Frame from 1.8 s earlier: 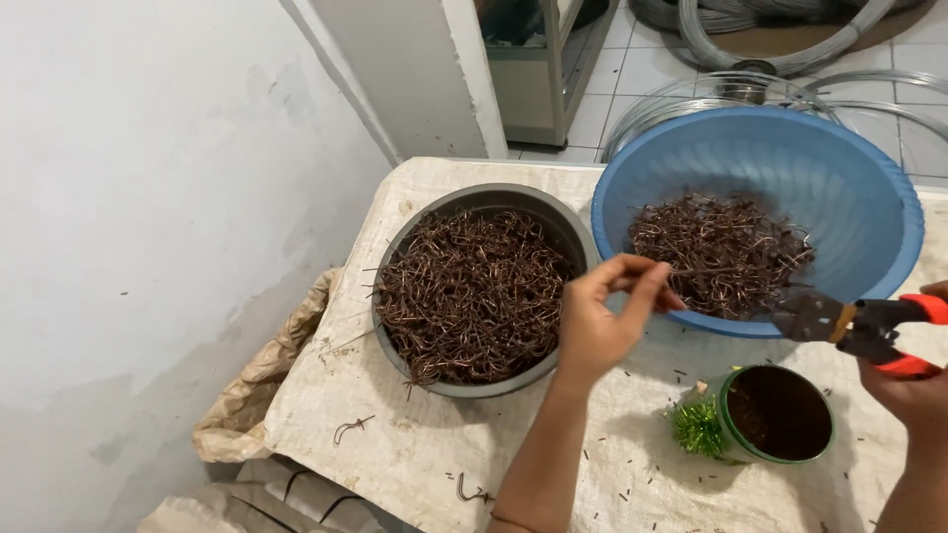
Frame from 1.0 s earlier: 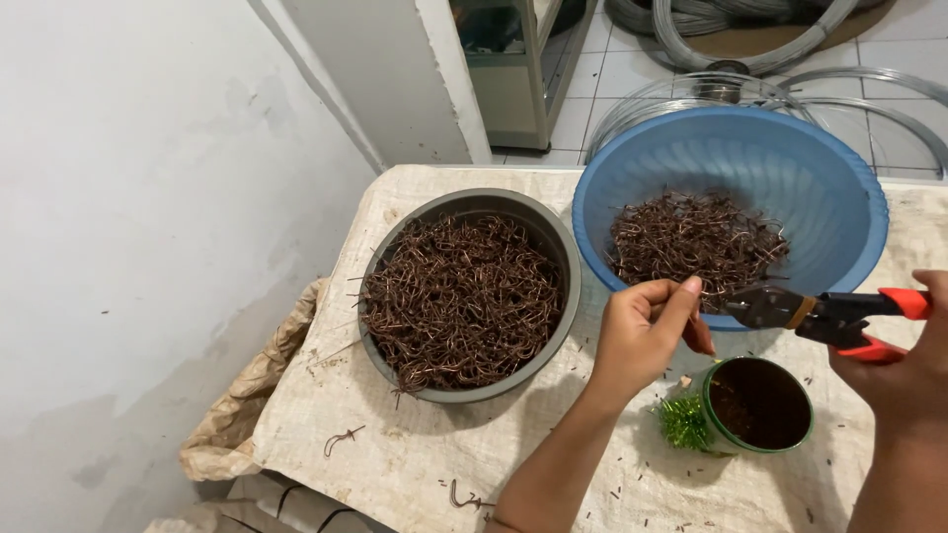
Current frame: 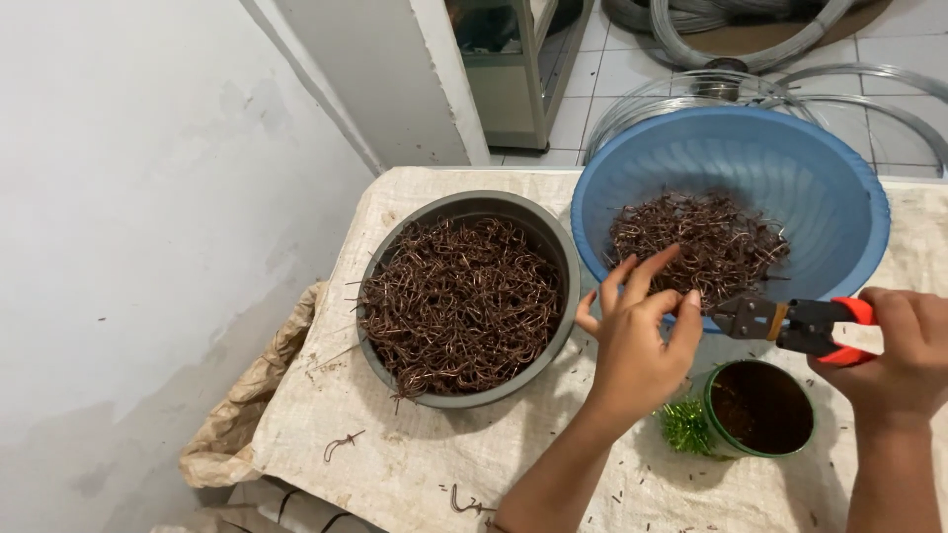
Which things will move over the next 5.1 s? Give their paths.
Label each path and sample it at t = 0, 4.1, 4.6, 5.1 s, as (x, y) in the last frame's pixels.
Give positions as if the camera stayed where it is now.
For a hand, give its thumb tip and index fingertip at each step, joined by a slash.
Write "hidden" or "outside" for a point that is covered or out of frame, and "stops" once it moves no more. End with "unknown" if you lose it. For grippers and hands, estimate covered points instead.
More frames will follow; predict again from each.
red-handled wire stripper: (794, 323) hidden hidden (836, 301)
short brown wire piece: hidden (544, 235) (501, 178) (619, 242)
left hand: (699, 301)/(691, 338) (529, 238)/(533, 225) (497, 198)/(493, 176) (616, 243)/(601, 220)

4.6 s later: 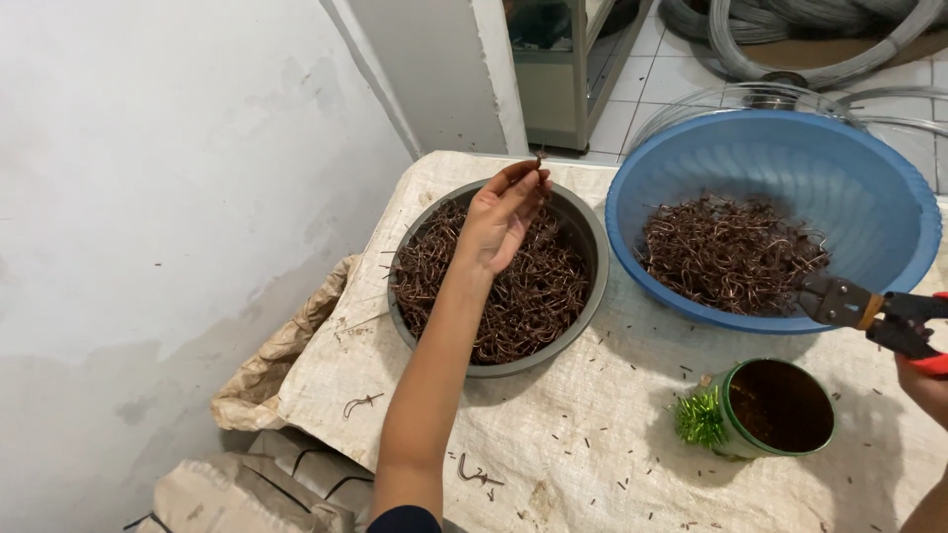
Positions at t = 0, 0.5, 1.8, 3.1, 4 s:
red-handled wire stripper: hidden (874, 324) (861, 337) (851, 338) (835, 332)
short brown wire piece: (539, 167) (650, 235) (764, 331) (764, 326) (764, 315)
left hand: (533, 186)/(531, 165) (646, 236)/(634, 212) (762, 357)/(746, 297) (779, 368)/(764, 306) (777, 351)/(756, 293)

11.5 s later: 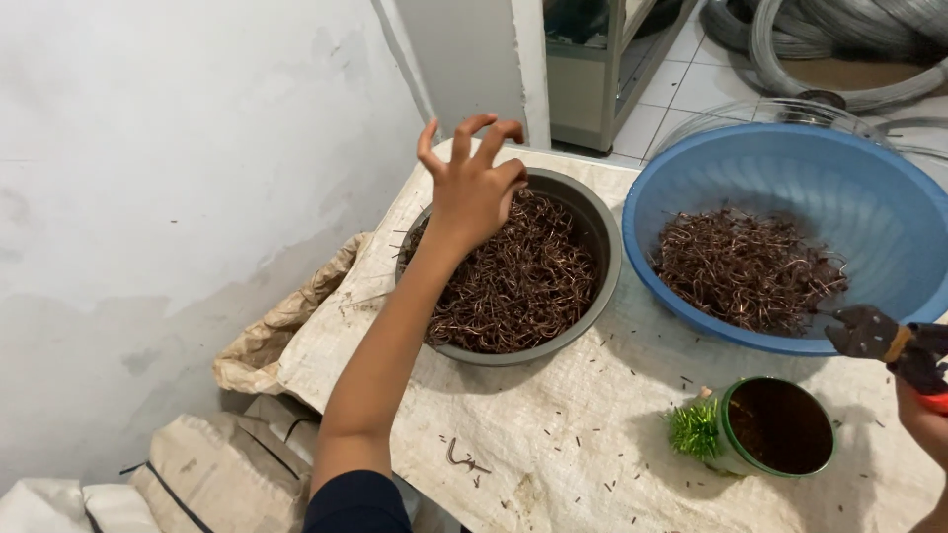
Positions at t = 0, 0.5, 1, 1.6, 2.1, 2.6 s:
red-handled wire stripper: hidden hidden (888, 354) (855, 348) (860, 357) (863, 361)
curled brown wire piece: hidden hidden hidden (773, 336) (781, 342) (793, 350)
left hand: (520, 176)/(519, 178) (510, 209)/(508, 207) (635, 228)/(630, 210) (741, 304)/(745, 297) (746, 312)/(749, 300) (757, 320)/(767, 314)

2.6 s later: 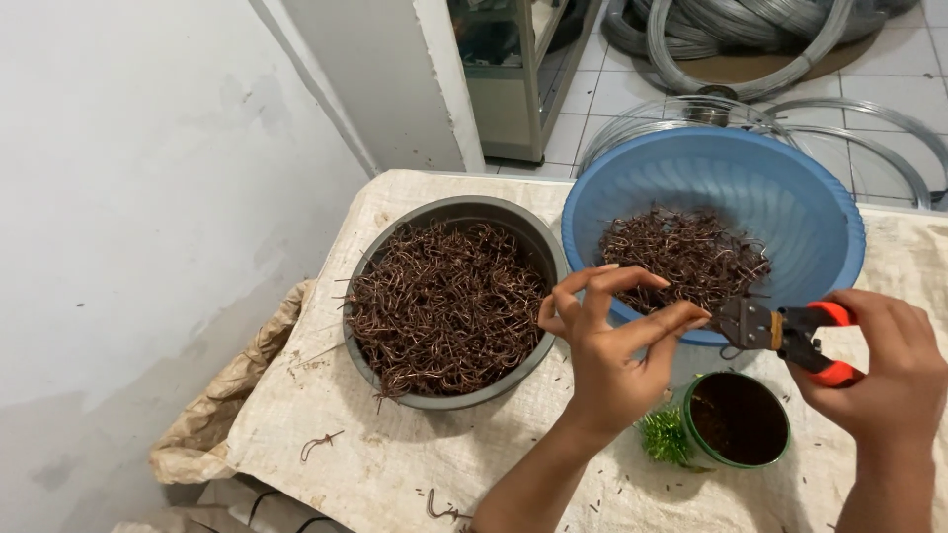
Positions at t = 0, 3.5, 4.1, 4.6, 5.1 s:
red-handled wire stripper: (789, 332) hidden hidden (814, 325) (793, 327)
short brown wire piece: hidden hidden hidden (589, 253) (656, 287)
left hand: (691, 315)/(698, 310) (457, 250)/(462, 239) (440, 244)/(446, 235) (579, 231)/(563, 226) (651, 275)/(639, 292)

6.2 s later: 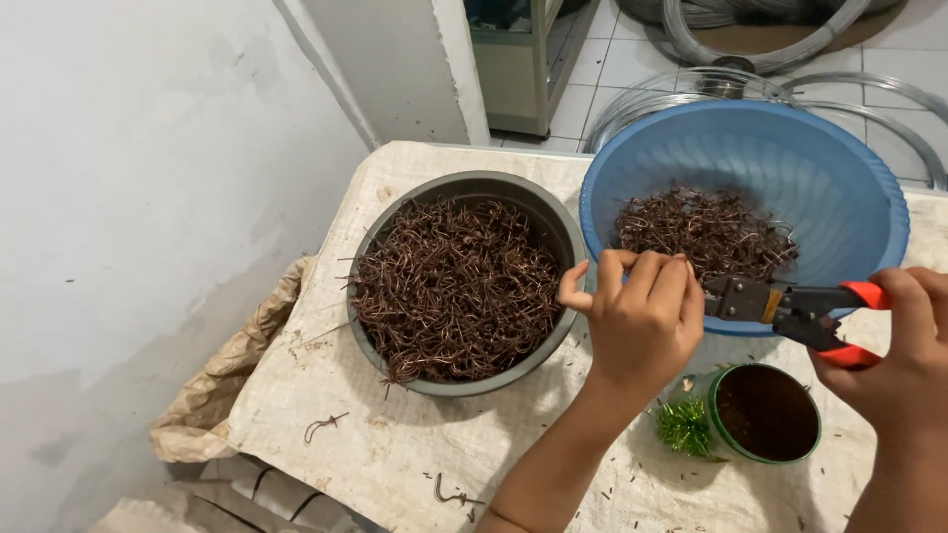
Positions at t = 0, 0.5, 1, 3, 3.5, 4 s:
red-handled wire stripper: (787, 308) (783, 315) (780, 315) hidden hidden (836, 310)
left hand: (680, 266)/(679, 290) (688, 269)/(692, 306) (695, 269)/(701, 311) (489, 234)/(488, 232) (498, 265)/(504, 255) (491, 260)/(509, 256)
right hand: (840, 321)/(877, 280) (820, 331)/(847, 301) (811, 322)/(842, 323) unknown

